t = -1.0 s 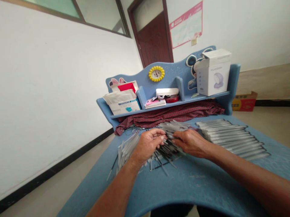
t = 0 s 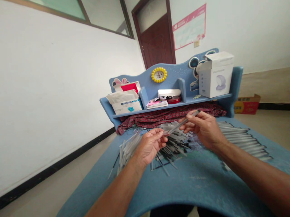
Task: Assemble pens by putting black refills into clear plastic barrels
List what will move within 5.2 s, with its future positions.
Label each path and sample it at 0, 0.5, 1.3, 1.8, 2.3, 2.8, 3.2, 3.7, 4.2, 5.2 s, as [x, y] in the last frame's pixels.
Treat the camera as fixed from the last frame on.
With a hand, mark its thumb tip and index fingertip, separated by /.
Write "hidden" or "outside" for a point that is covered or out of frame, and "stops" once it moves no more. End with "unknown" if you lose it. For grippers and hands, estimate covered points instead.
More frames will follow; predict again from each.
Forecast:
clear plastic pen barrel: [183, 122] [182, 126] [181, 145] [181, 148] [181, 150] [181, 149] [180, 140] [179, 136] [208, 134] [223, 144]
left hand: [164, 133]/[163, 132] [171, 137]/[170, 137] [182, 163]/[186, 163] [181, 166]/[183, 167] [182, 167]/[183, 168] [183, 166]/[183, 167] [182, 159]/[181, 159] [177, 148]/[178, 150] [182, 149]/[182, 152] [166, 140]/[168, 141]
right hand: [186, 116]/[189, 117] [184, 119]/[186, 121] [176, 144]/[181, 147] [177, 149]/[182, 151] [178, 150]/[183, 152] [177, 151]/[183, 153] [175, 138]/[182, 140] [185, 130]/[180, 129] [221, 130]/[214, 131] [221, 147]/[216, 147]

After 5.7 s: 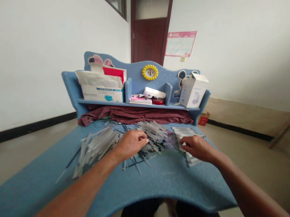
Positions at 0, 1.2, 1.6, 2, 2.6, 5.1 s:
left hand: [148, 140]/[148, 144] [145, 141]/[144, 145] [143, 141]/[142, 146] [142, 143]/[141, 147] [141, 139]/[145, 132] [142, 126]/[139, 127]
right hand: [183, 146]/[181, 148] [195, 155]/[192, 156] [167, 141]/[166, 141] [155, 131]/[159, 131] [158, 136]/[161, 139] [157, 148]/[155, 147]

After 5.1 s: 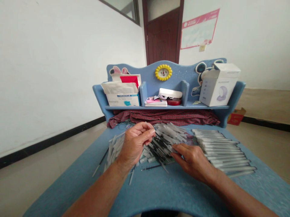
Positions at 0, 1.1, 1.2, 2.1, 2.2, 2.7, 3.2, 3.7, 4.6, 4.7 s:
clear plastic pen barrel: hidden [185, 148] [185, 148] [182, 160] [181, 162] [180, 163] [182, 164] [182, 164] [175, 151] [175, 151]
left hand: [156, 131]/[153, 132] [171, 157]/[172, 159] [171, 157]/[171, 159] [167, 140]/[167, 136] [168, 140]/[168, 138] [170, 142]/[171, 141] [172, 144]/[173, 143] [171, 147]/[173, 147] [168, 144]/[170, 144] [168, 144]/[169, 144]
right hand: [174, 153]/[172, 151] [181, 147]/[179, 145] [181, 147]/[179, 147] [176, 154]/[181, 161] [175, 156]/[179, 162] [174, 156]/[171, 159] [175, 157]/[177, 163] [175, 157]/[177, 164] [174, 150]/[174, 155] [174, 150]/[174, 156]

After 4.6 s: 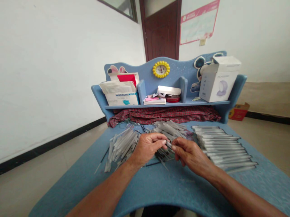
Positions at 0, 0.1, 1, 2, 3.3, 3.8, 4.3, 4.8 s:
clear plastic pen barrel: [174, 148] [174, 148] [174, 147] [174, 147] [173, 148] [174, 150] [174, 151] [186, 152]
left hand: [166, 141]/[168, 141] [166, 141]/[167, 141] [166, 141]/[168, 141] [167, 142]/[168, 141] [166, 145]/[168, 144] [168, 146]/[170, 145] [167, 146]/[170, 145] [150, 157]/[149, 161]
right hand: [172, 148]/[172, 152] [172, 147]/[173, 153] [172, 151]/[175, 148] [172, 150]/[175, 149] [171, 151]/[174, 152] [170, 153]/[176, 153] [169, 150]/[174, 156] [175, 142]/[177, 151]

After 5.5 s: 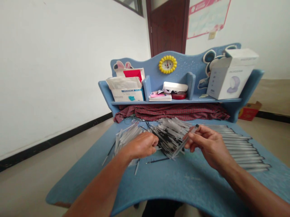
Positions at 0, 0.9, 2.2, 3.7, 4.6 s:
clear plastic pen barrel: [185, 142] [185, 138] [185, 146] [183, 137] [241, 155]
left hand: [152, 150]/[152, 152] [167, 154]/[168, 153] [179, 163]/[181, 163] [178, 150]/[174, 151] [176, 147]/[174, 151]
right hand: [188, 134]/[189, 138] [191, 132]/[192, 132] [184, 146]/[185, 148] [193, 131]/[189, 124] [249, 157]/[242, 157]

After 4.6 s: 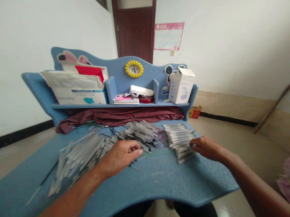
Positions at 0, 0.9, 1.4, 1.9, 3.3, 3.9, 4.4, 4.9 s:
left hand: [142, 153]/[141, 157] [124, 162]/[124, 166] [119, 164]/[119, 168] [126, 160]/[125, 164] [144, 132]/[146, 134] [124, 138]/[124, 136] [114, 141]/[116, 138] [119, 146]/[124, 141]
right hand: [195, 147]/[191, 149] [192, 151]/[187, 150] [188, 156]/[185, 156] unknown

